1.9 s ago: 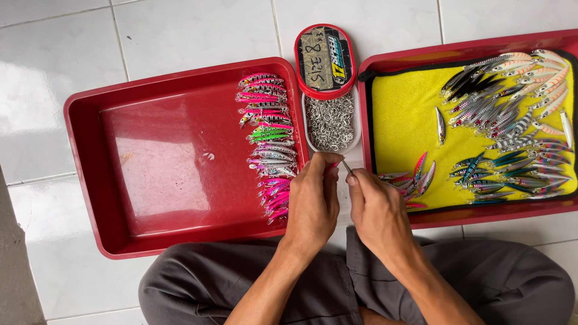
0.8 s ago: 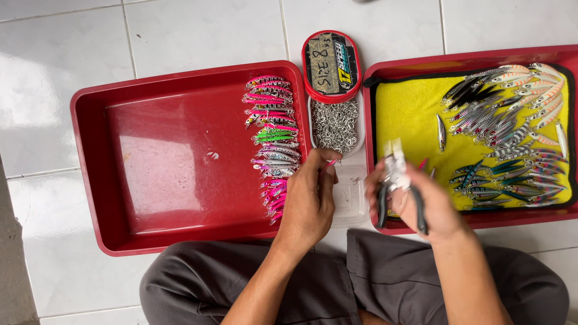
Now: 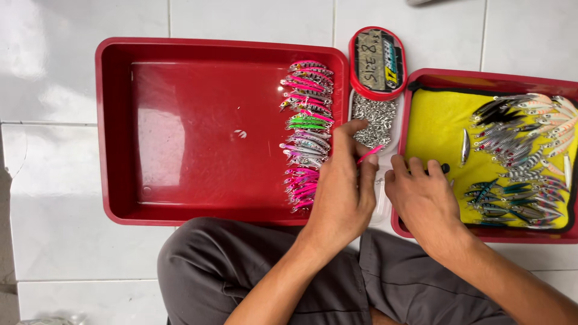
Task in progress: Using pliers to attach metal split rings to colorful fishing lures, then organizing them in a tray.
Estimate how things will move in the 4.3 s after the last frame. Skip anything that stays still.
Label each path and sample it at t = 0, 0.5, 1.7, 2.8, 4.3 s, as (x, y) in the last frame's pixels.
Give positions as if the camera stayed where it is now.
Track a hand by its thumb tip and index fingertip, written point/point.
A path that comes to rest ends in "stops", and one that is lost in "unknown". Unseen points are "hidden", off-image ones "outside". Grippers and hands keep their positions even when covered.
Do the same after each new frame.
black-handled metal pliers: (443, 168) hidden (428, 199) (458, 207) (408, 210)
pink-backed multicolor fishing lure: (369, 153) (371, 154) (395, 187) (396, 183) (382, 170)
left hand: (371, 158)/(365, 124) (372, 159)/(366, 124) (424, 203)/(428, 155) (428, 203)/(424, 150) (407, 184)/(392, 139)
right hand: (408, 190)/(398, 182) (404, 194)/(394, 187) (421, 213)/(410, 211) (421, 207)/(440, 201) (424, 215)/(386, 222)

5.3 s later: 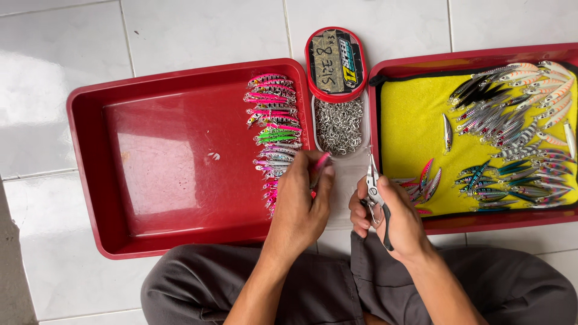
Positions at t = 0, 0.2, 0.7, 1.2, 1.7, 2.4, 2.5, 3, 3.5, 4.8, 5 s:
black-handled metal pliers: (375, 191) (373, 190) (360, 194) (353, 193) (355, 188) (353, 183) (348, 183) (349, 182) (348, 181) (361, 197) (359, 197)
pink-backed multicolor fishing lure: (321, 165) (334, 169) (337, 164) (336, 163) (338, 163) (337, 160) stops
left hand: (331, 170)/(324, 158) (331, 185)/(335, 175) (345, 186)/(345, 175) (344, 182)/(347, 176) (346, 180)/(345, 178) (343, 178)/(339, 181) (341, 178)/(335, 183) (340, 178)/(335, 178) (336, 178)/(339, 167) stops
right hand: (380, 179)/(357, 196) (377, 176)/(357, 192) (364, 192)/(349, 212) (359, 194)/(353, 219) (361, 195)/(359, 220) (358, 196)/(356, 204) (355, 194)/(352, 204) (353, 193)/(357, 200) (355, 190)/(351, 202) (360, 185)/(346, 211) (359, 187)/(345, 213)

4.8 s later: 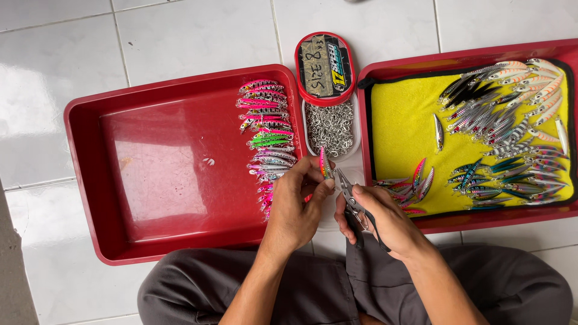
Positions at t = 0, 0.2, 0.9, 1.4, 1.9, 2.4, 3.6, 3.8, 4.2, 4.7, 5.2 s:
black-handled metal pliers: (351, 199) (350, 198) (341, 183) (366, 178) (399, 243) (419, 209) (410, 205) (440, 204) (444, 153) (443, 139) (490, 113)
pink-backed multicolor fishing lure: (323, 162) (322, 162) (325, 163) hidden hidden hidden (233, 229) (235, 224) (244, 226) stops
silver-white fishing lure: (438, 133) (438, 133) (438, 133) (438, 133) (438, 133) (438, 133) (438, 133) (438, 133) (440, 134) (418, 133) hidden
left hand: (330, 180)/(332, 169) (329, 180)/(332, 169) (329, 181)/(331, 173) (262, 192)/(268, 186) (260, 165)/(267, 162) (232, 181)/(242, 180) (290, 235)/(287, 220) (292, 230)/(296, 218) (299, 228)/(301, 217) (312, 170)/(305, 164) (320, 165)/(312, 159)
right hand: (350, 187)/(337, 212) (349, 188)/(336, 215) (349, 189)/(343, 209) (361, 182)/(354, 180) (403, 217)/(383, 216) (431, 202)/(411, 200) (416, 191)/(396, 192) (454, 187)/(431, 183) (433, 154)/(440, 142) (427, 143)/(435, 129) (470, 109)/(485, 104)

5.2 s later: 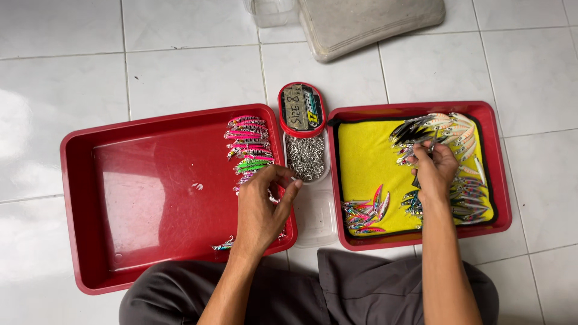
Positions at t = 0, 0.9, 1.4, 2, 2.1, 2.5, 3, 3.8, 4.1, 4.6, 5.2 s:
black-handled metal pliers: (428, 152) (368, 218) (361, 205) (327, 190) (327, 188) (331, 187) (336, 185) (343, 240) (333, 187) (312, 168) (328, 176)
silver-white fishing lure: hidden hidden (300, 184) (257, 162) (259, 162) (261, 164) (255, 164) (247, 165) (240, 160) (194, 157) (191, 158)
clump of metal hooks: hidden hidden hidden hidden hidden hidden (309, 166) (302, 221) stops
left hand: (300, 181)/(293, 176) (323, 193)/(339, 222) (296, 187)/(308, 173) (260, 165)/(266, 156) (259, 164)/(268, 156) (259, 164)/(270, 155) (254, 163)/(266, 153) (247, 164)/(261, 156) (236, 161)/(247, 150) (187, 162)/(199, 149) (186, 162)/(196, 149)
right hand: (414, 148)/(424, 145) (346, 215)/(354, 209) (359, 200)/(346, 187) (327, 202)/(330, 187) (326, 202)/(330, 186) (316, 197)/(325, 175) (330, 192)/(331, 183) (337, 250)/(344, 230) (332, 204)/(336, 183) (311, 176)/(311, 160) (317, 185)/(317, 168)

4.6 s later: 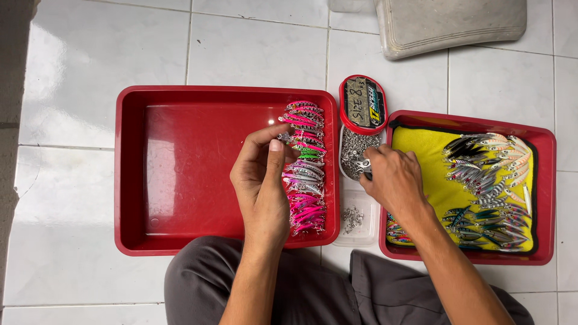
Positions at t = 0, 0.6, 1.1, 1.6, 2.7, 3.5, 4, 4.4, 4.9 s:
black-handled metal pliers: (366, 167) (381, 178) (378, 176) (387, 171) (379, 167) (383, 161) (401, 184) (410, 186) (417, 190)
silver-white fishing lure: (284, 137) (281, 137) (288, 138) (298, 141) (300, 143) hidden hidden hidden hidden
clump of metal hooks: hidden hidden (358, 168) (363, 154) (360, 208) stops
clump of metal hooks: hidden hidden hidden hidden hidden hidden (373, 153) (382, 154) (393, 160)
left hand: (275, 141)/(286, 130) (274, 141)/(283, 129) (280, 142)/(291, 130) (291, 142)/(302, 132) (291, 145)/(304, 133) (290, 143)/(303, 133) (291, 144)/(303, 133) (288, 145)/(301, 137) (288, 147)/(302, 140)
right hand: (363, 175)/(365, 158) (368, 185)/(371, 167) (362, 182)/(368, 166) (375, 176)/(380, 159) (376, 181)/(380, 158) (371, 161)/(379, 154) (387, 180)/(387, 173) (406, 184)/(409, 180) (421, 193)/(421, 188)

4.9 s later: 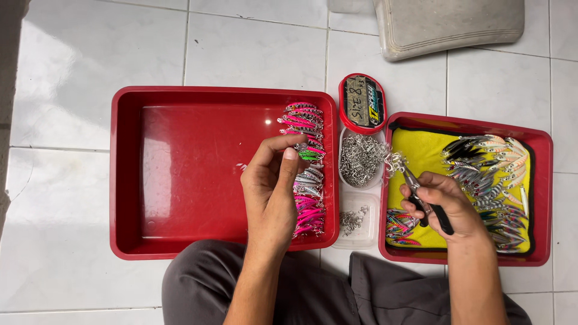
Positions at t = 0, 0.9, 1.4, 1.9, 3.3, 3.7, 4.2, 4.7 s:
black-handled metal pliers: (417, 191) (380, 216) (386, 207) (408, 232) (417, 234) (418, 234) (406, 237) (399, 211)
silver-white fishing lure: hidden hidden hidden hidden (353, 169) (399, 207) (361, 191) (362, 199)
clump of metal hooks: (394, 162) (352, 218) stops
left hand: (291, 150)/(304, 142) (293, 149)/(305, 140) (294, 148)/(306, 137) (304, 152)/(315, 139) (336, 196)/(367, 158) (399, 213)/(415, 199) (386, 200)/(378, 174) (390, 209)/(378, 182)
right hand: (422, 195)/(422, 190) (375, 225)/(382, 215) (381, 218)/(386, 207) (397, 222)/(393, 212) (432, 238)/(417, 230) (431, 236)/(416, 236) (411, 252)/(391, 231) (379, 223)/(388, 204)

